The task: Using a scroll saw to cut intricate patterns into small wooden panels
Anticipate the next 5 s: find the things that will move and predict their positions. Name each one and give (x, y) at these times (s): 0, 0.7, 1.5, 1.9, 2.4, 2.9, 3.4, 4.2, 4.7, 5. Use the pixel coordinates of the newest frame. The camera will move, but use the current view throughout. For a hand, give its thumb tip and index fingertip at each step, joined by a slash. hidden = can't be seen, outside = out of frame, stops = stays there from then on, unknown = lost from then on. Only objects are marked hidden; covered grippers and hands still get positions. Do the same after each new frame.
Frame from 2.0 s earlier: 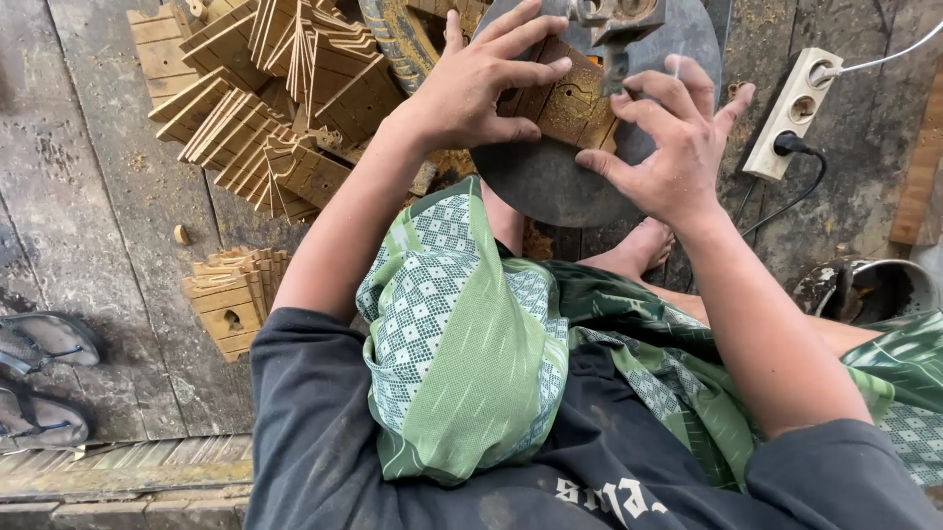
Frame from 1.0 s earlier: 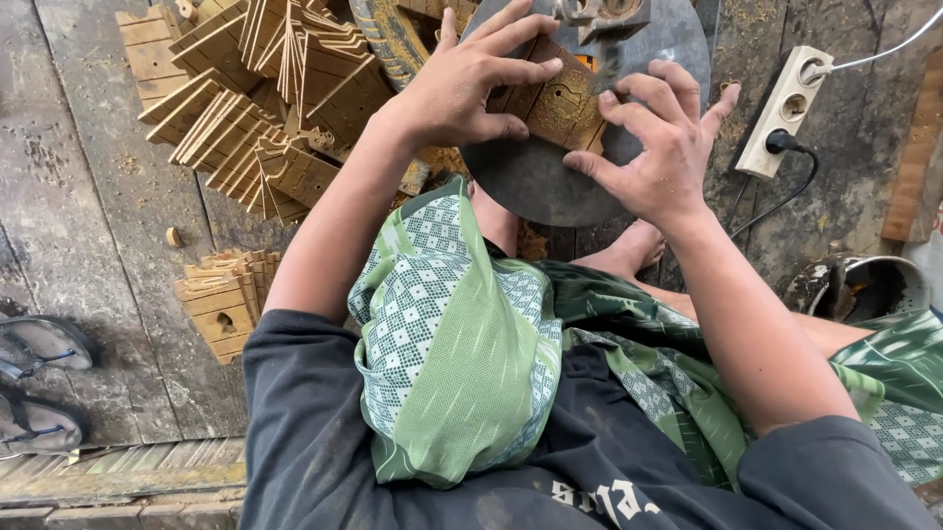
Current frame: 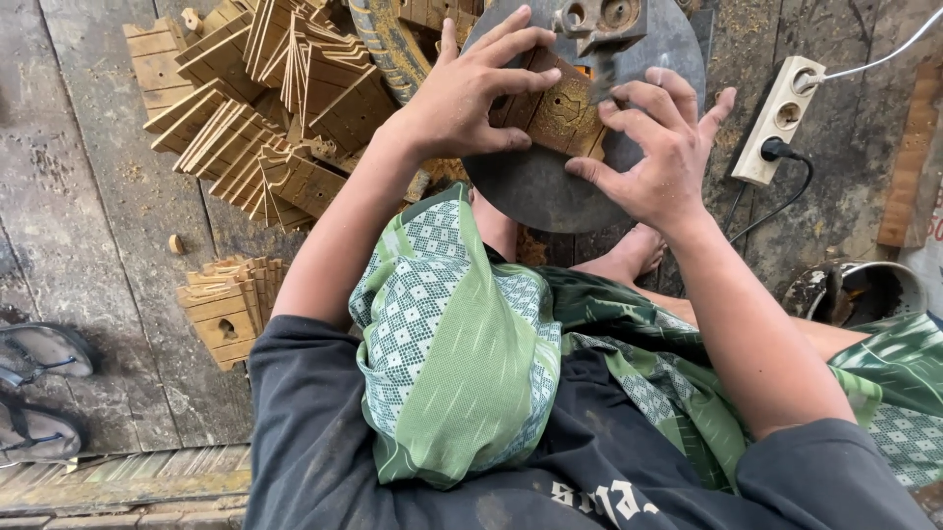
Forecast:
grooved wooden panel with cut-out: (557, 109) (574, 119) (579, 125) (568, 118) (570, 115) (573, 109) (575, 117) (569, 124) (569, 124) (577, 119)
left hand: (523, 145)/(559, 85) (548, 125)/(546, 111) (535, 120)/(544, 47) (523, 134)/(539, 86) (445, 110)/(441, 88) (480, 119)/(475, 93) (506, 105)/(521, 87) (552, 146)/(516, 53) (508, 126)/(507, 55) (521, 105)/(549, 48)
right hand: (566, 163)/(600, 122) (579, 181)/(624, 135) (565, 187)/(630, 164) (570, 179)/(620, 137) (585, 161)/(638, 124) (597, 153)/(640, 129) (588, 177)/(646, 149) (686, 175)/(692, 175) (624, 159)/(622, 156) (682, 179)/(702, 163)

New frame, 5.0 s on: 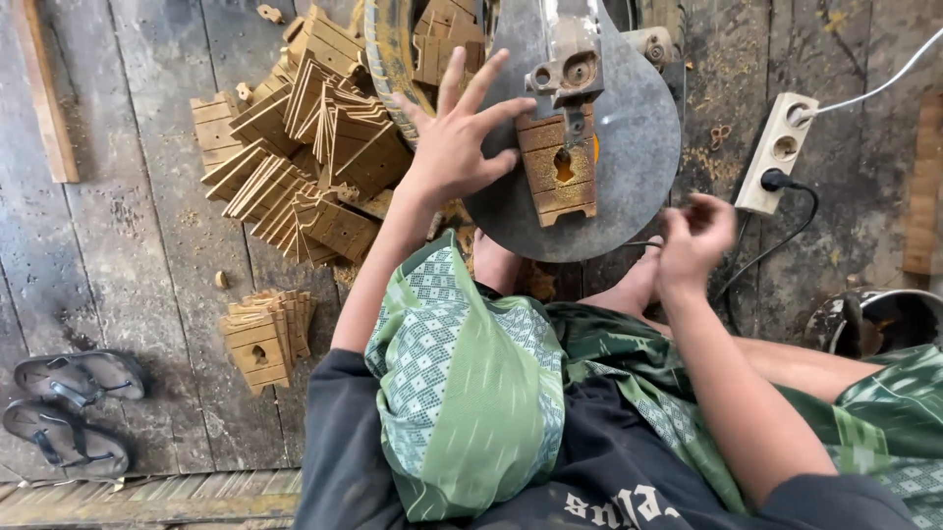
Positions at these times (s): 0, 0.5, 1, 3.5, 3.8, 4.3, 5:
grooved wooden panel with cut-out: (560, 163) (563, 172) (563, 172) (563, 167) (565, 180) (559, 179) (553, 185)
small wooden cut-out piece: hidden (474, 119) (437, 184) hidden hidden hidden hidden
left hand: (509, 154)/(531, 105) (494, 143)/(463, 124) (476, 204)/(420, 200) (581, 162)/(570, 151) (590, 167)/(576, 152) (580, 172)/(563, 162) (550, 148)/(545, 98)
right hand: (667, 213)/(684, 197) (556, 233)/(601, 193) (601, 246)/(633, 227) outside (585, 129)/(622, 133) (551, 136)/(561, 125) (584, 176)/(603, 123)

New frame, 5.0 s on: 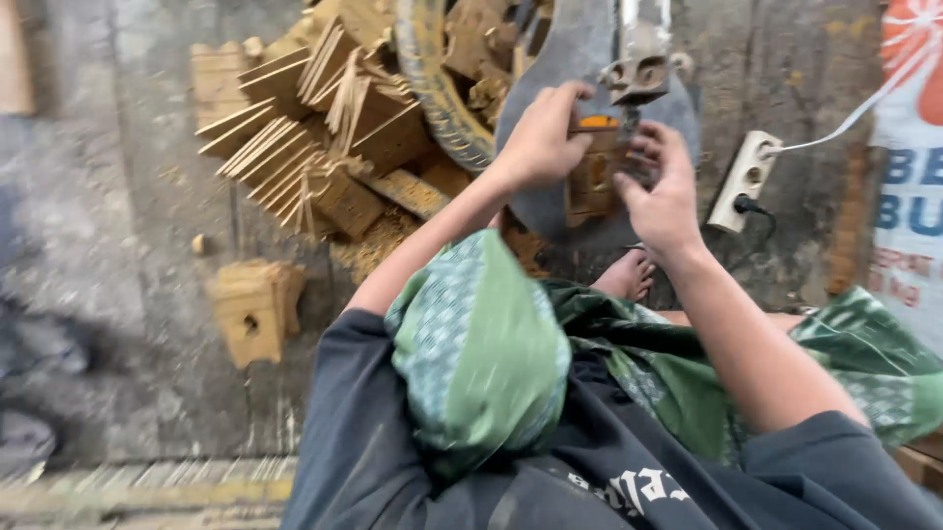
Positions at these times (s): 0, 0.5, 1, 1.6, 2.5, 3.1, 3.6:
grooved wooden panel with cut-out: (592, 174) (598, 188) (592, 172) (581, 185) (600, 183) (610, 176) (636, 188)
left hand: (585, 142)/(588, 95) (575, 192)/(583, 142) (578, 166)/(583, 147) (586, 167)/(574, 165) (615, 185)/(562, 142) (634, 165)/(620, 117) (630, 182)/(637, 106)
right hand: (617, 170)/(643, 123) (626, 192)/(653, 162) (620, 197)/(650, 152) (610, 199)/(648, 148) (614, 212)/(643, 187) (624, 198)/(650, 178) (663, 212)/(692, 175)

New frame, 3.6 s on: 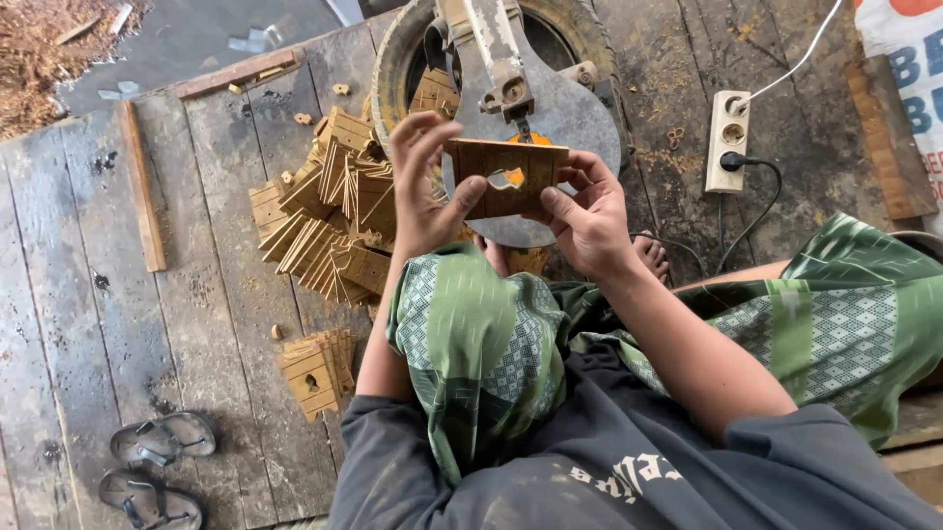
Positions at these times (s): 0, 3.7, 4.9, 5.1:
grooved wooden panel with cut-out: (507, 178) (294, 371) stops
grooved wooden panel with drilled hole: hidden hidden (432, 90) (424, 120)
left hand: (485, 175)/(460, 123) (326, 348)/(258, 358) (437, 136)/(423, 113) (422, 132)/(407, 125)
right hand: (549, 190)/(560, 154) (787, 273)/(791, 234) (547, 303)/(548, 303) (602, 320)/(603, 311)

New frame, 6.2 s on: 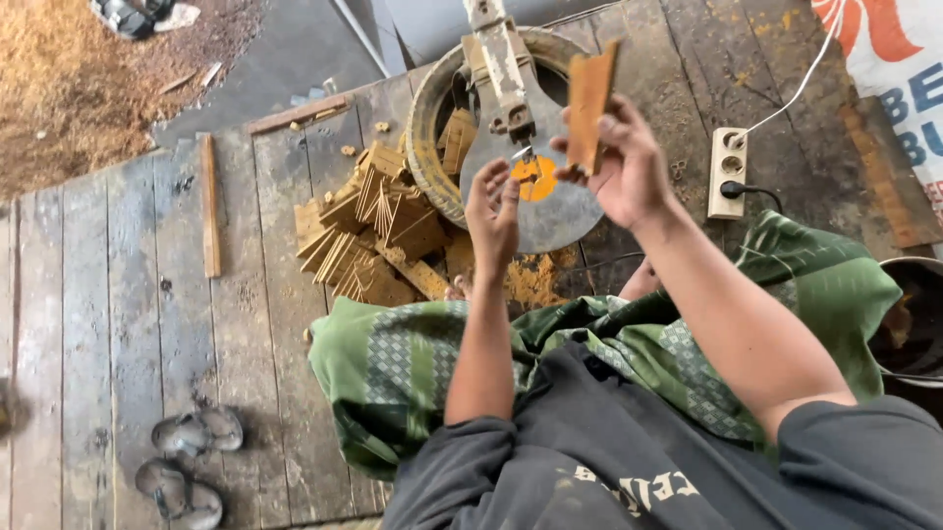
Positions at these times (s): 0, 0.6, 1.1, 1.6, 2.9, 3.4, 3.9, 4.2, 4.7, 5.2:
grooved wooden panel with drilled hole: (589, 110) (587, 134) (587, 144) (575, 155) (547, 187) stops
thin scroll saw blade: hidden hidden (564, 157) (555, 160) (552, 204) (546, 199) (539, 195) (547, 200) hidden hidden
left hand: (513, 181)/(506, 164) (552, 150)/(554, 144) (548, 161)/(553, 156) (547, 165)/(553, 163) (538, 198)/(522, 168) (542, 190)/(510, 164) (550, 197)/(516, 174) (559, 195)/(516, 166) (535, 185)/(530, 174) (536, 175)/(532, 170)
right hand: (599, 121)/(585, 98) (609, 139)/(587, 114) (607, 157)/(584, 131) (588, 173)/(574, 129) (554, 220)/(571, 225) (558, 184)/(570, 189) (549, 210)/(566, 214) (557, 207)/(576, 215) (526, 119)/(542, 121) (510, 148)/(523, 121)

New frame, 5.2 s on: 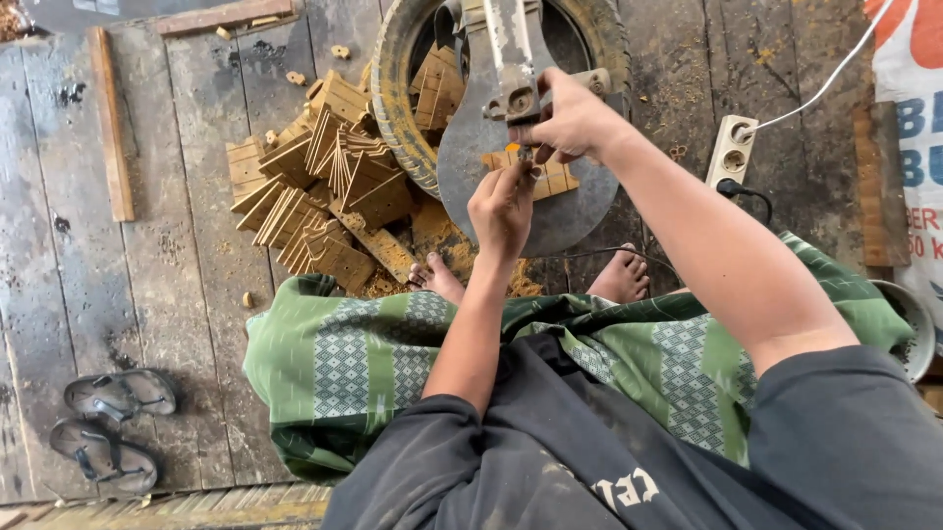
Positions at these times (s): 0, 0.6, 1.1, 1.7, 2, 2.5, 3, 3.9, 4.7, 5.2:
left hand: (532, 169)/(529, 163) (529, 168)/(496, 150) (529, 172)/(509, 157) (528, 168)/(518, 177) (518, 162)/(502, 174) (517, 165)/(513, 164) (523, 160)/(512, 160) (499, 192)/(505, 153) (537, 210)/(512, 148) (529, 215)/(504, 139)
right hand: (508, 140)/(527, 102) (505, 139)/(525, 104) (512, 142)/(527, 114) (516, 149)/(520, 117) (510, 151)/(515, 108) (509, 151)/(515, 112) (515, 146)/(531, 88) (612, 182)/(633, 195) (607, 186)/(635, 191) (541, 210)/(548, 184)

